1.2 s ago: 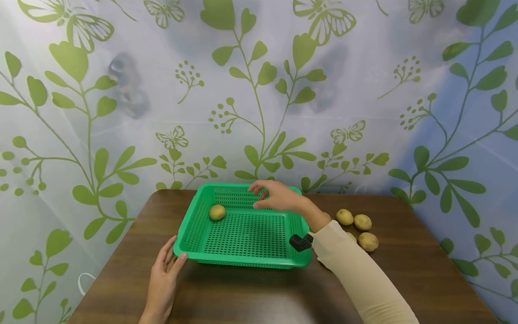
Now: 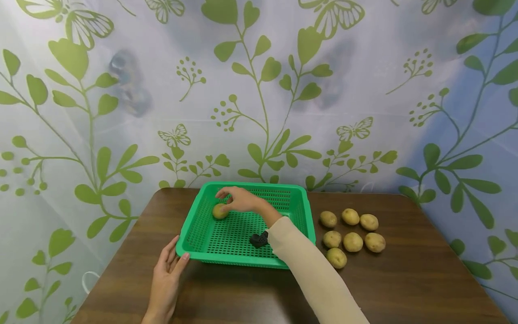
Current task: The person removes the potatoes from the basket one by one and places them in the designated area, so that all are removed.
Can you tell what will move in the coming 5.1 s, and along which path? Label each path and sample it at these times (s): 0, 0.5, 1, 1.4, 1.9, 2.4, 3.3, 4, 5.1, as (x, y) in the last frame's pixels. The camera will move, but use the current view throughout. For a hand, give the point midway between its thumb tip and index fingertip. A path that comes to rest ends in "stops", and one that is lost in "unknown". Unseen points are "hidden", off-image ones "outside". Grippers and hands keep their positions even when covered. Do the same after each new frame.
yellow potato: (219, 212) (219, 211) (219, 216) (222, 217) (222, 210) (226, 211) (237, 205) (251, 202) (285, 204)
right hand: (221, 204) (222, 208) (221, 215) (222, 220) (223, 212) (226, 212) (238, 207) (251, 204) (284, 206)

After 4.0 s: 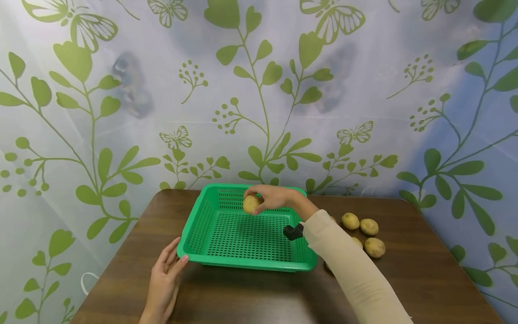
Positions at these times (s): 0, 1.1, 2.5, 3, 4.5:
yellow potato: (251, 204) (285, 207) (329, 224) (336, 233) (361, 272)
right hand: (251, 207) (284, 208) (329, 226) (338, 233) (363, 272)

